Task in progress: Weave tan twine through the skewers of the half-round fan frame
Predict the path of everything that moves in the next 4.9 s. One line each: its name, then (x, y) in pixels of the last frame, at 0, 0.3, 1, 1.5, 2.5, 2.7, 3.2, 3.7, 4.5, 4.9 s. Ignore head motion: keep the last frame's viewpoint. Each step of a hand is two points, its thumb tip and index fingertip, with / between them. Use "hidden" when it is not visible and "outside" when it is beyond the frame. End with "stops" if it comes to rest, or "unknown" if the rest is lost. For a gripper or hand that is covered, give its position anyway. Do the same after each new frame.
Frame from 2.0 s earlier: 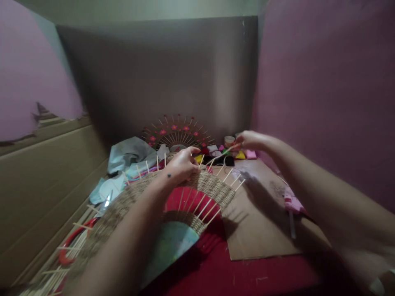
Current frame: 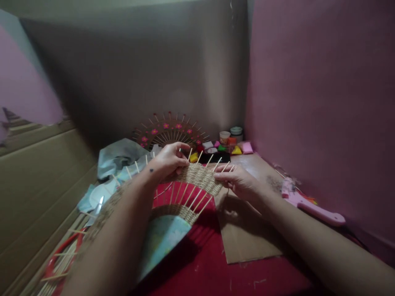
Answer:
tan twine strand: (217, 175) (217, 176) (220, 174) (227, 166) (230, 171) (232, 173) (231, 177) (225, 189) (224, 183) (219, 182)
left hand: (191, 164)/(192, 149) (192, 161)/(193, 147) (209, 170)/(212, 157) (212, 174)/(215, 158) (210, 173)/(213, 157) (208, 172)/(210, 157) (207, 171)/(209, 156) (207, 170)/(209, 153) (202, 165)/(204, 149) (205, 166)/(206, 150)
right hand: (214, 178)/(214, 175) (214, 178)/(214, 175) (217, 175)/(215, 173) (229, 164)/(228, 158) (232, 173)/(230, 168) (232, 174)/(233, 172) (230, 176)/(232, 177) (228, 191)/(226, 193) (224, 170)/(220, 171) (213, 173)/(225, 182)

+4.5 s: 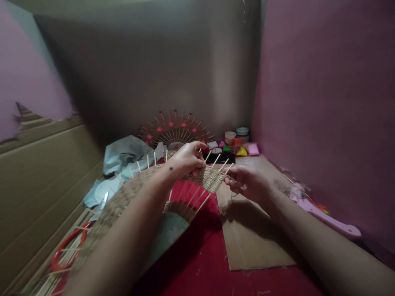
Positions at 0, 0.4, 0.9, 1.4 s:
tan twine strand: (230, 186) (224, 184) (224, 183) (230, 195)
left hand: (206, 166)/(209, 150) (210, 167)/(212, 150) (205, 160)/(206, 148) (190, 265)/(201, 259)
right hand: (230, 172)/(225, 173) (219, 175)/(231, 184) (221, 178)/(231, 184) (227, 171)/(236, 177)

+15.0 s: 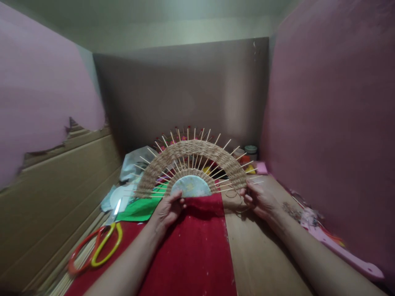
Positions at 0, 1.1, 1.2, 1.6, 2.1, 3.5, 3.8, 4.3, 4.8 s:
half-round woven skewer fan frame: (191, 164) (190, 164) (190, 164) (191, 164) (190, 165) (191, 178) (190, 178) (189, 180) (186, 182)
left hand: (182, 194)/(179, 192) (182, 192)/(180, 191) (182, 192)/(180, 191) (182, 193)/(180, 191) (180, 192)/(178, 189) (236, 192)/(238, 193) (235, 196)/(234, 194) (234, 206)/(235, 202) (233, 208)/(233, 206)
right hand: (246, 181)/(247, 188) (246, 180)/(246, 187) (246, 180)/(246, 186) (246, 180)/(246, 186) (245, 179)/(245, 188) (236, 197)/(241, 211) (238, 200)/(242, 206) (241, 200)/(243, 202) (257, 205)/(260, 209)

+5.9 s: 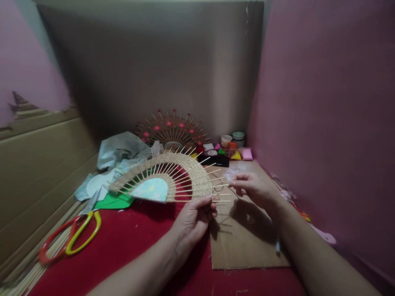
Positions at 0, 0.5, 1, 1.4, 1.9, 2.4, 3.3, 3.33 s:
tan twine strand: (221, 187) (221, 187) (220, 186) (219, 189) (216, 191) (215, 190) (215, 180) (215, 180)
left hand: (212, 199)/(213, 197) (212, 199)/(213, 196) (214, 206)/(214, 204) (214, 205)/(216, 205) (211, 202)/(216, 197) (212, 203)/(213, 199) (213, 205)/(217, 202) (213, 206)/(217, 203)
right hand: (230, 184)/(233, 188) (228, 187)/(233, 191) (226, 179)/(234, 187) (219, 178)/(226, 181) (212, 183)/(214, 185) (213, 182)/(215, 182) (220, 175)/(223, 179) (220, 175)/(223, 179)

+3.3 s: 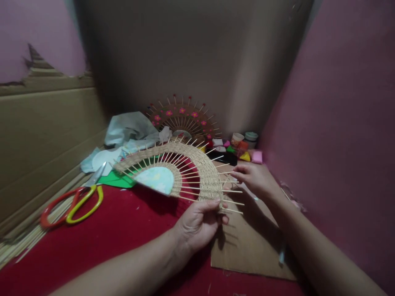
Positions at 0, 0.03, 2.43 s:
half-round woven skewer fan frame: (167, 165) (167, 165) (176, 167)
left hand: (221, 202)/(226, 200) (221, 203)/(226, 200) (201, 184)/(226, 175)

